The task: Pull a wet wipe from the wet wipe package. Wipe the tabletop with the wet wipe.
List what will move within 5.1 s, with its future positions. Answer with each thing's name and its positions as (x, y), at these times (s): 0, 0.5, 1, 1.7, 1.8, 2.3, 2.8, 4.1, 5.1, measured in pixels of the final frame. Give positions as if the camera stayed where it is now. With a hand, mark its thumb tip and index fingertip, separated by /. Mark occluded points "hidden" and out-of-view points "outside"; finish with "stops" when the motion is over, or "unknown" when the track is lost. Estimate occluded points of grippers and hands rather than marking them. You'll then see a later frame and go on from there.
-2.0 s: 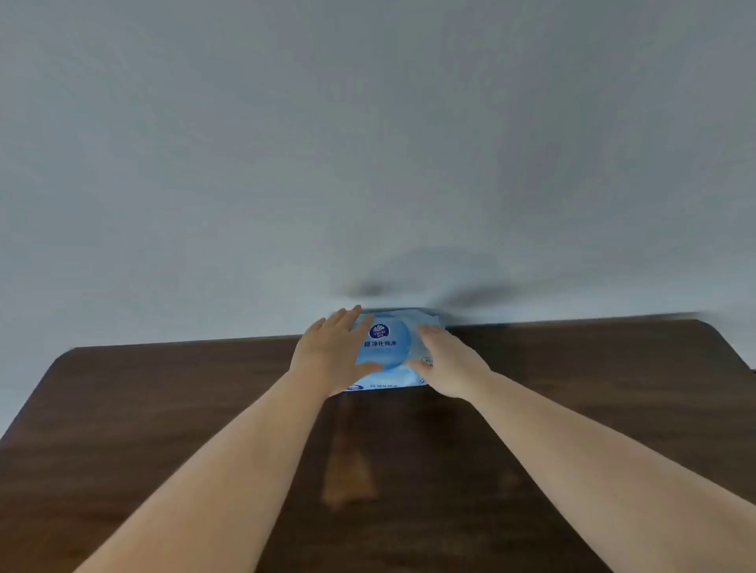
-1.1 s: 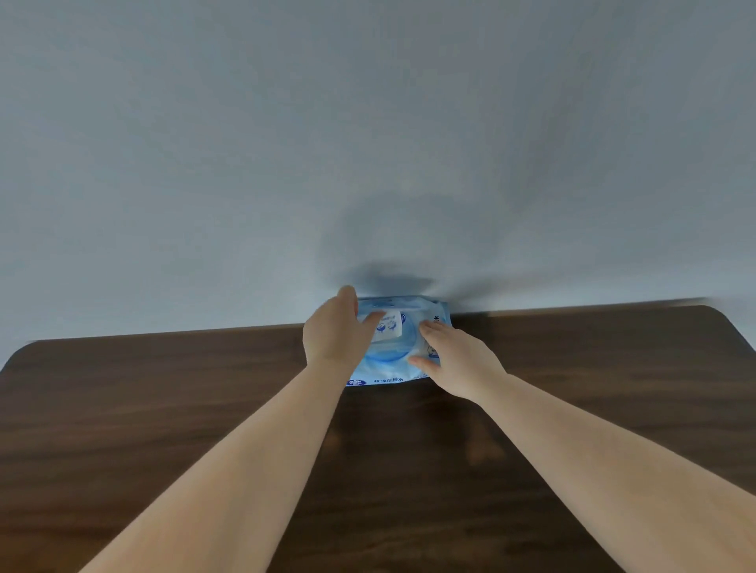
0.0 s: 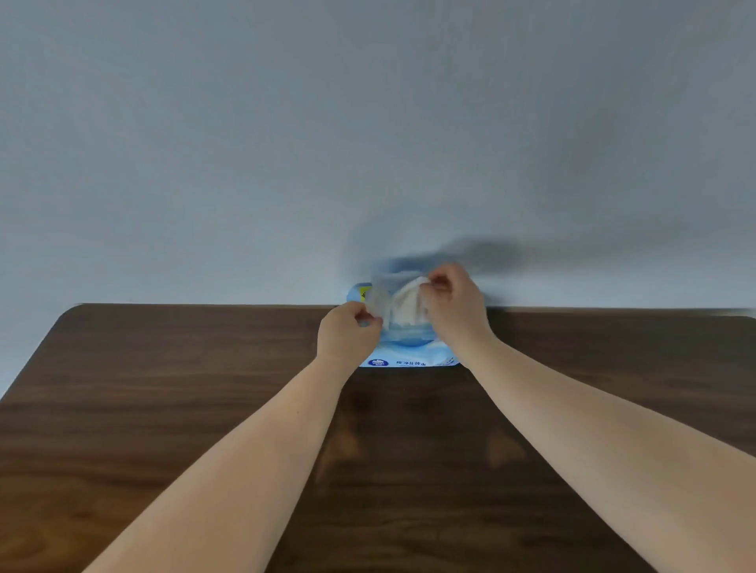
white wet wipe: (409, 304) (378, 307) (285, 357) (133, 402) (123, 402) (71, 408) (234, 390) outside (414, 422)
left hand: (375, 320)/(374, 320) (365, 299)/(371, 306) (268, 344)/(273, 356) (64, 541)/outside (67, 541)/outside (72, 541)/outside (171, 508)/(107, 453) (624, 469)/(579, 381) (266, 543)/(209, 459)
right hand: (428, 285)/(425, 283) (397, 301)/(395, 296) (280, 331)/(281, 339) (114, 408)/(142, 367) (101, 419)/(125, 375) (29, 440)/(66, 385) (201, 416)/(231, 369) outside (384, 435)/(411, 392)

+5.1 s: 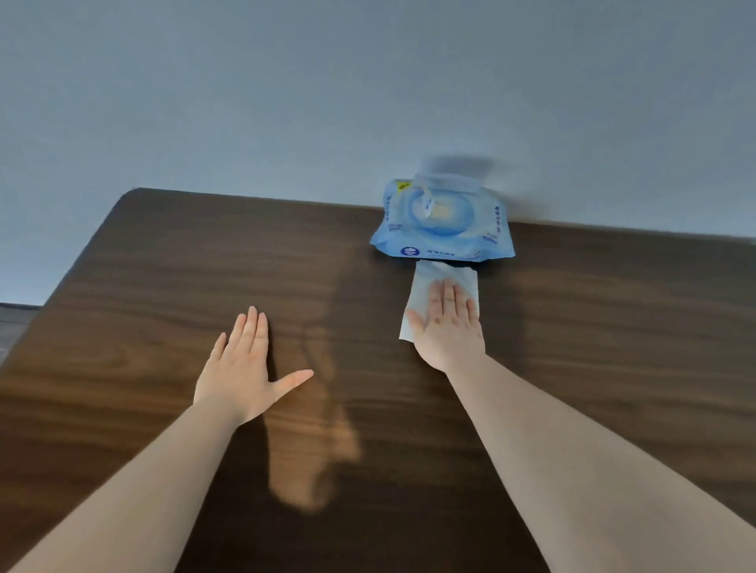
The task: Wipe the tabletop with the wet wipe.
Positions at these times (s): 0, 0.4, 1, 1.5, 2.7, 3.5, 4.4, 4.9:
white wet wipe: (441, 300) (254, 295) (139, 292) (373, 301) outside (643, 390) (162, 344) (135, 352)
left hand: (311, 368)/(260, 308) (185, 401)/(118, 354) (168, 400)/(120, 348) (264, 379)/(221, 323) (637, 365)/(601, 297) (475, 402)/(438, 324) (148, 454)/(70, 395) (145, 458)/(64, 399)
right hand: (413, 306)/(439, 277) (227, 308)/(248, 273) (109, 309)/(124, 269) (345, 310)/(369, 276) outside (611, 389)/(643, 363) (125, 366)/(154, 320) (98, 376)/(128, 327)

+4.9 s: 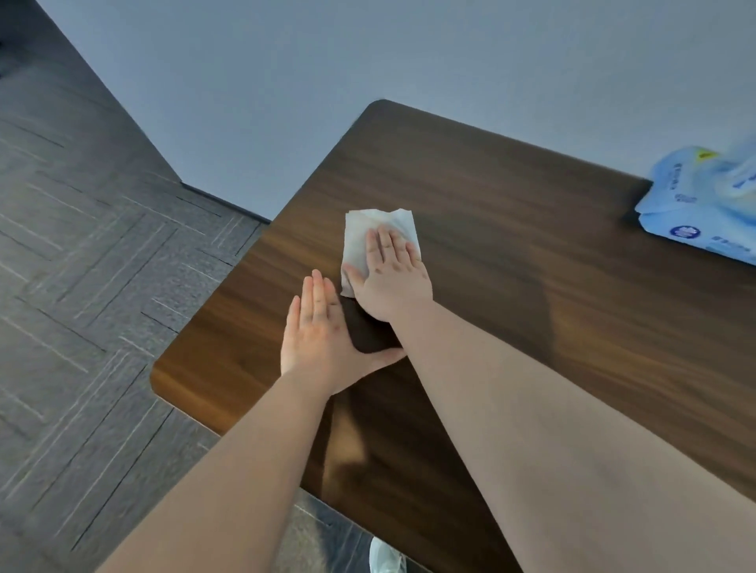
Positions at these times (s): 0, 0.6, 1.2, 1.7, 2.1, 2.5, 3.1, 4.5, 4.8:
white wet wipe: (379, 250) (750, 390) outside outside outside (554, 331) (329, 263) outside outside
left hand: (404, 345)/(327, 271) (648, 441)/(585, 342) outside outside outside (419, 389)/(341, 335) (402, 394)/(337, 324) outside/(688, 447) outside
right hand: (352, 261)/(374, 225) (714, 387)/(748, 356) outside outside outside (531, 347)/(539, 301) (305, 283)/(313, 242) outside outside

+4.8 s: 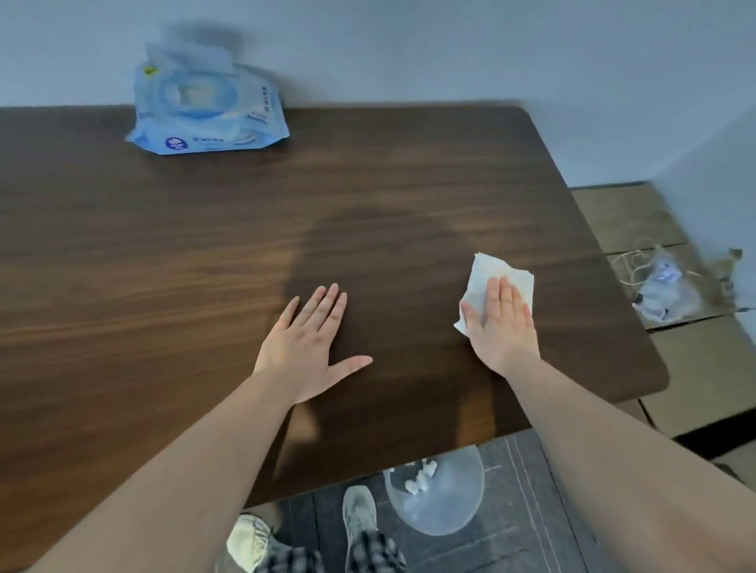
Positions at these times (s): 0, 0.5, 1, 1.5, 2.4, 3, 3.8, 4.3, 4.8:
white wet wipe: (496, 297) (573, 286) (459, 282) (150, 310) outside (87, 350) (564, 314) (601, 307) (508, 346)
left hand: (369, 353)/(342, 285) (449, 336)/(424, 271) (382, 344)/(345, 276) (6, 447)/outside outside outside (447, 350)/(407, 281) (465, 348)/(423, 282) (419, 348)/(381, 288)
right hand: (466, 303)/(495, 277) (544, 283)/(579, 274) (432, 291)/(455, 260) (118, 340)/(134, 287) outside (44, 384)/(74, 322) (534, 312)/(567, 296) (572, 309)/(599, 288) (484, 362)/(501, 318)

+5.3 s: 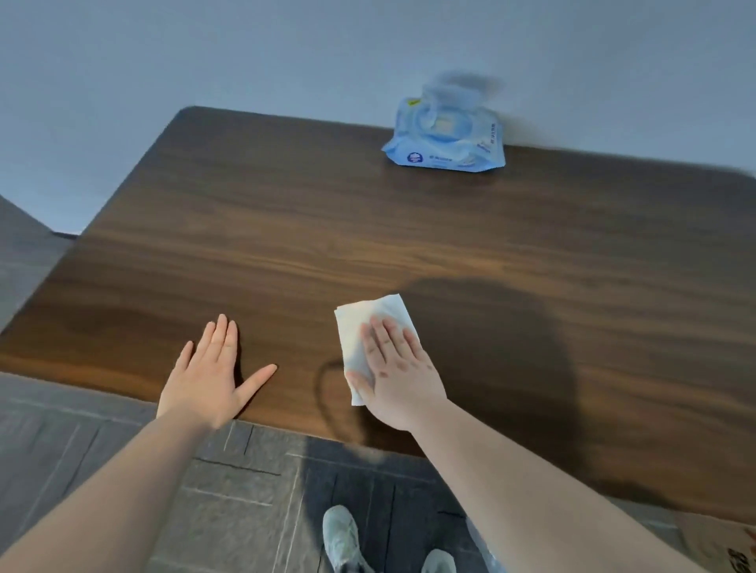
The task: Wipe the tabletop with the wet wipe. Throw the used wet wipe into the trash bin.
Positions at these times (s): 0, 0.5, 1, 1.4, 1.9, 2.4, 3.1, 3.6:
white wet wipe: (378, 346) (177, 312) (152, 309) (246, 341) (517, 385) (748, 462) outside (657, 568)
left hand: (270, 364)/(228, 316) (160, 369)/(99, 327) (169, 374)/(100, 325) (169, 376)/(122, 324) (412, 364)/(388, 298) (658, 427)/(643, 352) outside outside
right hand: (351, 365)/(365, 318) (142, 337)/(166, 292) (122, 331)/(140, 287) (214, 364)/(235, 313) (484, 399)/(514, 353) (700, 451)/(750, 429) outside outside

